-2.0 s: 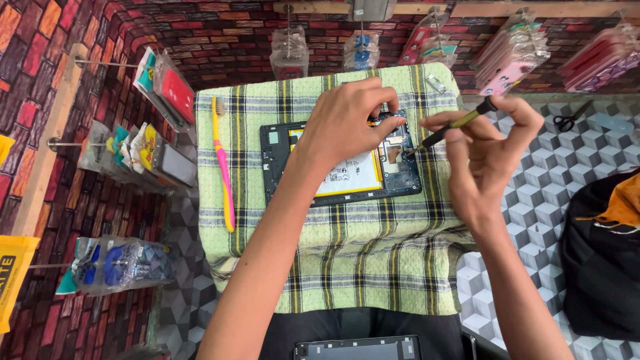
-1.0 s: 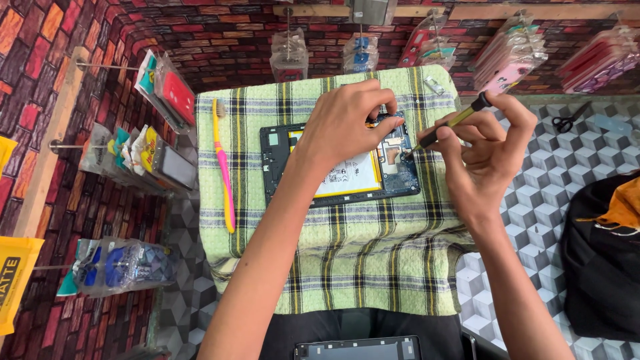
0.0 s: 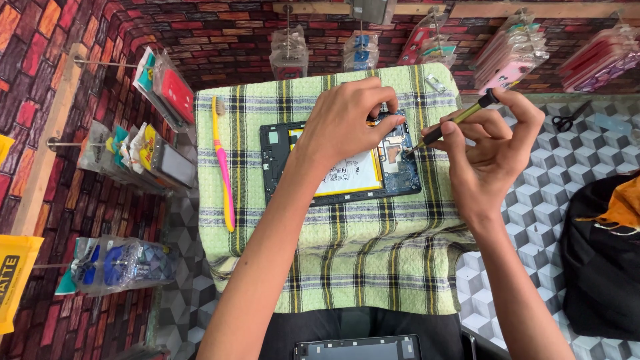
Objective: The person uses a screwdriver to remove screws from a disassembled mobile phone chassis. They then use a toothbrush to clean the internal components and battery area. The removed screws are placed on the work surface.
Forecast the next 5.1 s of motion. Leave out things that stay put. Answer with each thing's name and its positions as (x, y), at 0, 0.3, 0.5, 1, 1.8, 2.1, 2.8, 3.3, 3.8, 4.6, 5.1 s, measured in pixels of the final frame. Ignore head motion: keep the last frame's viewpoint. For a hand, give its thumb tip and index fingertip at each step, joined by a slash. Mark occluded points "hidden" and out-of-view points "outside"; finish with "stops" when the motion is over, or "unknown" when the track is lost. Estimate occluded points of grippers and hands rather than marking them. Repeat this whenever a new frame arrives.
black and green screwdriver: (460, 119) (461, 118) (473, 114) (495, 108) (503, 109) (507, 108) (468, 117) (435, 123) (415, 131) (447, 136) (450, 133)
left hand: (403, 122)/(388, 113) (402, 122)/(388, 114) (401, 126)/(394, 115) (401, 151)/(404, 148) (406, 148)/(404, 147) (418, 101)/(411, 106) (381, 156)/(381, 143) (375, 174)/(381, 149) (350, 164)/(381, 148) (351, 164)/(379, 150) (357, 163)/(395, 153)
right hand: (450, 122)/(495, 104) (451, 121)/(501, 102) (463, 120)/(515, 103) (483, 110)/(541, 94) (497, 112)/(557, 93) (502, 110)/(562, 95) (454, 123)/(510, 98) (413, 148)/(462, 101) (406, 154)/(437, 101) (431, 153)/(470, 104) (432, 150)/(473, 102)

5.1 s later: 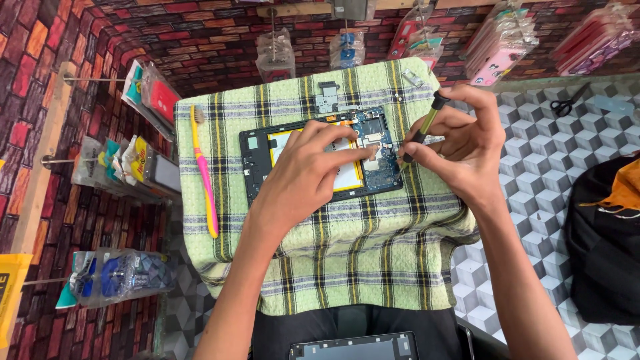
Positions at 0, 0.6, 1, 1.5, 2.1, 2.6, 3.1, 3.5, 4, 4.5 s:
black and green screwdriver: (425, 127) (414, 134) (417, 132) (418, 148) (419, 137) (417, 134) (419, 140) (412, 142) (415, 139) (422, 134)
left hand: (337, 162)/(373, 150) (337, 165)/(371, 156) (338, 163)/(373, 155) (336, 164)/(371, 154) (345, 166)/(373, 154) (339, 169)/(376, 161) stops
right hand: (409, 145)/(444, 95) (405, 162)/(433, 106) (412, 151)/(437, 99) (416, 159)/(438, 119) (417, 168)/(438, 113) (413, 148)/(436, 99) (427, 157)/(438, 113) (418, 162)/(428, 120) (411, 163)/(435, 108) (421, 158)/(446, 102)

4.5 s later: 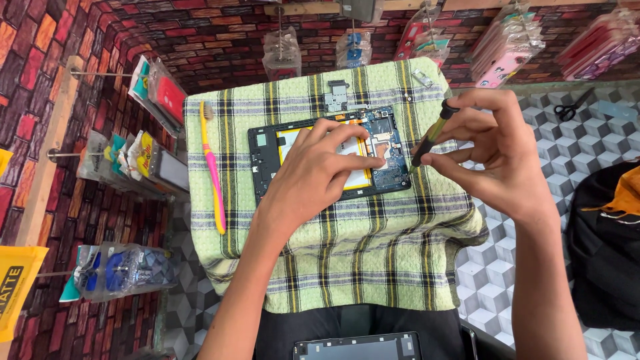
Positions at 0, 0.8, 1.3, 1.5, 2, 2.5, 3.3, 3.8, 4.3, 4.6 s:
black and green screwdriver: (432, 135) (432, 135) (443, 148) (434, 170) (418, 182) (437, 139) (456, 107) (433, 119) (417, 134) (418, 134)
left hand: (349, 169)/(383, 164) (352, 169)/(382, 163) (352, 168)/(380, 163) (352, 170)/(380, 163) (351, 171)/(379, 162) (351, 167)/(377, 163) (351, 161)/(375, 157) stops
right hand: (430, 159)/(458, 104) (430, 161)/(457, 104) (438, 162)/(429, 119) (407, 183)/(424, 172) (403, 190)/(413, 179) (421, 145)/(428, 132) (441, 101)/(436, 102) (433, 140)/(461, 85) (412, 138)/(456, 115) (413, 137)/(456, 114)

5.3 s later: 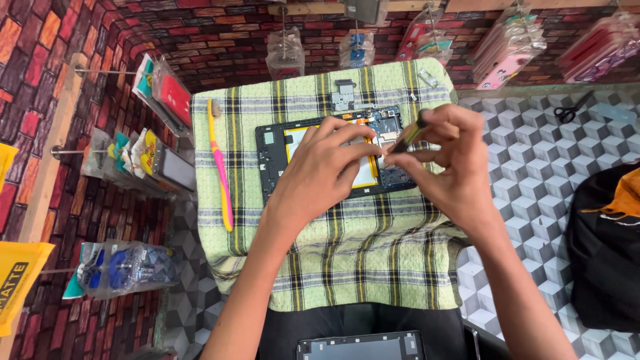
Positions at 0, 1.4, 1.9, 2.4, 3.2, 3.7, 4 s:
black and green screwdriver: (407, 137) (400, 145) (414, 135) (410, 141) (416, 133) (459, 108) (470, 105)
left hand: (358, 161)/(379, 152) (354, 161)/(376, 151) (357, 160)/(380, 152) (354, 161)/(381, 153) (373, 173)/(380, 163) (378, 180)/(380, 175) (376, 185)/(374, 175)
right hand: (397, 152)/(432, 109) (397, 160)/(417, 122) (405, 150)/(446, 110) (409, 160)/(436, 121) (413, 151)/(452, 111) (443, 124)/(509, 91) (452, 119)/(523, 89)

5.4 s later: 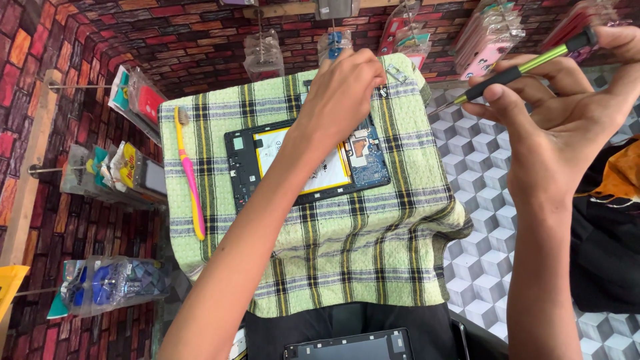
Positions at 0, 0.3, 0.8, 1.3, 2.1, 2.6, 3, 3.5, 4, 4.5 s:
black and green screwdriver: (520, 70) (468, 84) (424, 96) (435, 94) (425, 96) (423, 98) (429, 96) (425, 101) (424, 104) (432, 99)
blue circuit board: (364, 148) (364, 148) (364, 148) (364, 148) (364, 148) (364, 148) (364, 148) (369, 148) (368, 146) (353, 139)
left hand: (378, 77)/(382, 82) (334, 111)/(343, 106) (364, 174)/(338, 110) (370, 204)/(337, 108) (369, 199)/(339, 109) (369, 199)/(344, 107) (379, 202)/(352, 101) (365, 129)/(364, 85) (362, 121)/(366, 87) (350, 114)/(357, 90)
right hand: (503, 99)/(602, 43) (454, 104)/(522, 63) (413, 106)/(464, 76) (423, 102)/(475, 73) (417, 102)/(462, 69) (415, 104)/(454, 75) (420, 102)/(468, 76) (418, 100)/(474, 88) (418, 104)/(447, 95) (427, 97)/(457, 91)

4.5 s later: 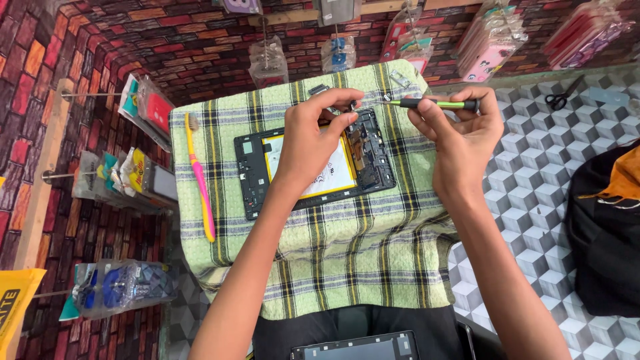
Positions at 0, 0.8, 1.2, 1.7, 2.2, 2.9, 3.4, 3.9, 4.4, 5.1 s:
black and green screwdriver: (432, 104) (447, 105) (402, 128) (404, 117) stops
blue circuit board: (356, 143) (368, 150) stops
left hand: (353, 119)/(360, 96) (323, 121)/(355, 115) (328, 122)/(353, 108) (330, 124)/(352, 118) (330, 125)/(353, 117) (333, 124)/(355, 117) (333, 122)/(355, 116) (337, 125)/(357, 120) (336, 125)/(358, 118) (338, 125)/(358, 113)
right hand: (427, 102)/(456, 96) (443, 97)/(473, 97) (392, 122)/(416, 111) (398, 116)/(415, 105) (396, 119)/(419, 106) (401, 114)/(423, 101) (403, 112)/(421, 101) (404, 114)/(419, 106) stops

